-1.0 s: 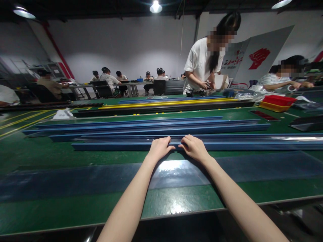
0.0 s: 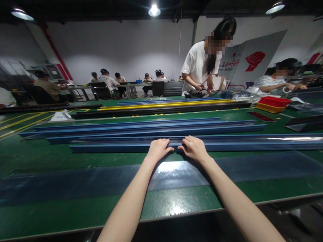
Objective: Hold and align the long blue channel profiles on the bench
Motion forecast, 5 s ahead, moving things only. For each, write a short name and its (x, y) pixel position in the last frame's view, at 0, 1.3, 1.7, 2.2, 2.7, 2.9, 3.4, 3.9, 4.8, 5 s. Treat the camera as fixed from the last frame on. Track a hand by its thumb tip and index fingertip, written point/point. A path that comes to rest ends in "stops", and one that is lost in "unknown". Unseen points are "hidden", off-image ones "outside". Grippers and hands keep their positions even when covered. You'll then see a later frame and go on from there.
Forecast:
long blue channel profile: (206, 144) (211, 144) (211, 144) (215, 144) (219, 144) stops
right hand: (179, 144)/(184, 146) (182, 147)/(187, 147) (180, 147)/(186, 146) (186, 146)/(192, 146) (192, 145)/(198, 146) (192, 145)/(197, 146) (186, 146)/(187, 145) (186, 146)/(187, 145) (186, 148)/(184, 143) (187, 148)/(185, 143)

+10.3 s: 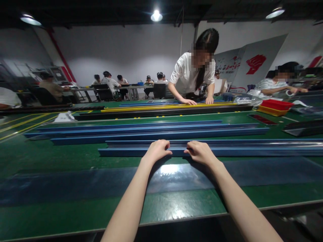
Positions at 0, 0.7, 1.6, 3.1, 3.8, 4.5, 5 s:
right hand: (185, 150)/(189, 151) (190, 150)/(193, 150) (184, 150)/(188, 151) (192, 149)/(196, 151) (180, 152)/(181, 149) (181, 152)/(181, 149) (181, 152)/(183, 151)

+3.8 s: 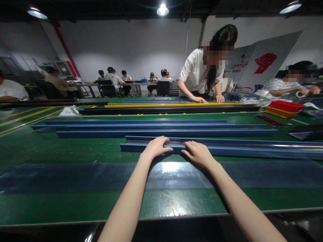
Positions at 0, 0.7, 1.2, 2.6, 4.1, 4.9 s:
long blue channel profile: (234, 149) (233, 149) (232, 149) (218, 147) (213, 150) (213, 150)
left hand: (172, 149)/(170, 143) (172, 150)/(171, 143) (172, 150)/(167, 147) (149, 148)/(146, 146) (147, 150)/(145, 148) (145, 150)/(140, 149)
right hand: (183, 151)/(184, 148) (184, 150)/(184, 147) (184, 150)/(186, 150) (163, 149)/(167, 147) (165, 150)/(172, 150) (165, 150)/(170, 151)

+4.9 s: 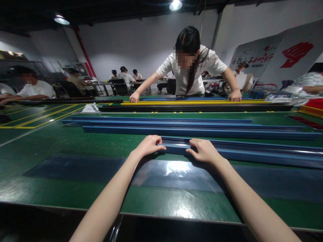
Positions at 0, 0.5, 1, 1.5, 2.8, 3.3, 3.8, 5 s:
left hand: (166, 148)/(160, 147) (166, 148)/(157, 147) (166, 148)/(158, 147) (166, 148)/(158, 147) (166, 149)/(162, 141) (166, 143)/(164, 134) stops
right hand: (187, 149)/(192, 150) (187, 149)/(192, 150) (186, 150)/(190, 151) (186, 150)/(189, 151) (185, 150)/(186, 148) (183, 146)/(182, 136) stops

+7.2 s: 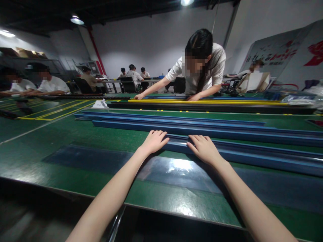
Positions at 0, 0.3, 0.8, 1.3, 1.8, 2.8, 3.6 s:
long blue channel profile: (252, 155) (252, 155) (252, 156) (253, 155) (261, 156) (257, 155) (241, 151)
left hand: (168, 139)/(167, 134) (168, 139)/(167, 134) (168, 138)/(167, 134) (167, 138)/(167, 134) (177, 139)/(176, 135) (192, 138)/(188, 139) (198, 136)/(193, 138)
right hand: (188, 144)/(188, 137) (187, 143)/(188, 137) (187, 143)/(188, 137) (188, 143)/(188, 137) (194, 145)/(192, 138) (232, 153)/(229, 141) (202, 147)/(203, 137)

